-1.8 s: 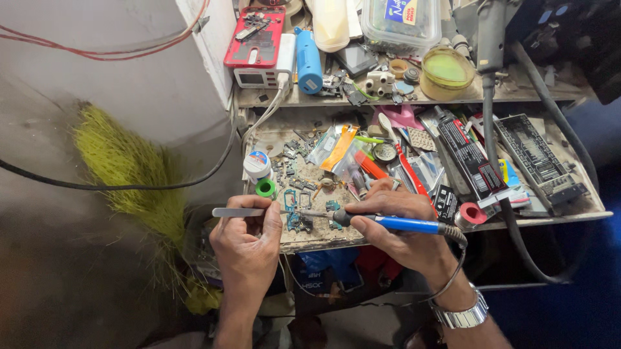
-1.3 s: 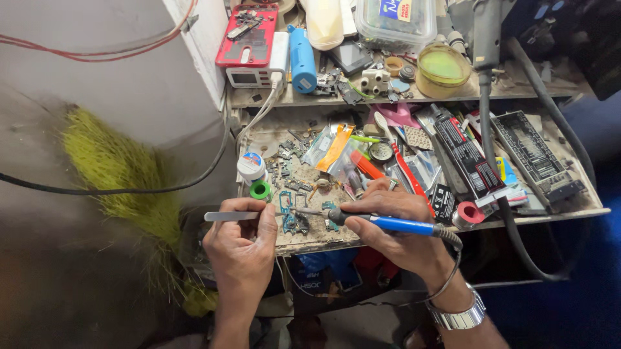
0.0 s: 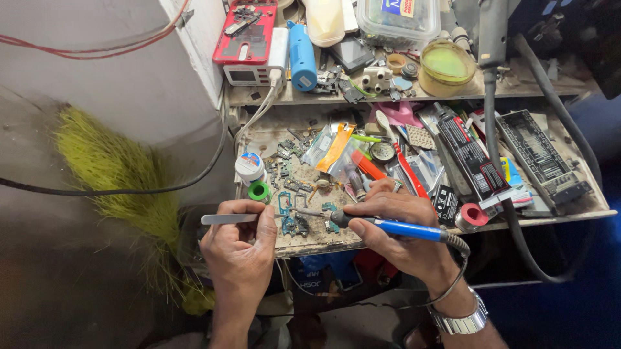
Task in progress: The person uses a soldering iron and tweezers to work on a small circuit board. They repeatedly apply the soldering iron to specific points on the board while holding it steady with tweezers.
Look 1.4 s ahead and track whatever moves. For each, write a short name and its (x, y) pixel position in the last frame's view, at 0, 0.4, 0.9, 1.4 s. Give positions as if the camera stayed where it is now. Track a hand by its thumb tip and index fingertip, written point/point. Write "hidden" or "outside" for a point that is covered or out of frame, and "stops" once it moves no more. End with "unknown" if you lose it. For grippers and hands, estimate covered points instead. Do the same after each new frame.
blue-handled soldering iron: (376, 224) (369, 239) (338, 252) (342, 243)
right hand: (351, 225)/(348, 207) (338, 231)/(340, 209) (338, 243)/(315, 243) (334, 240)/(317, 230)

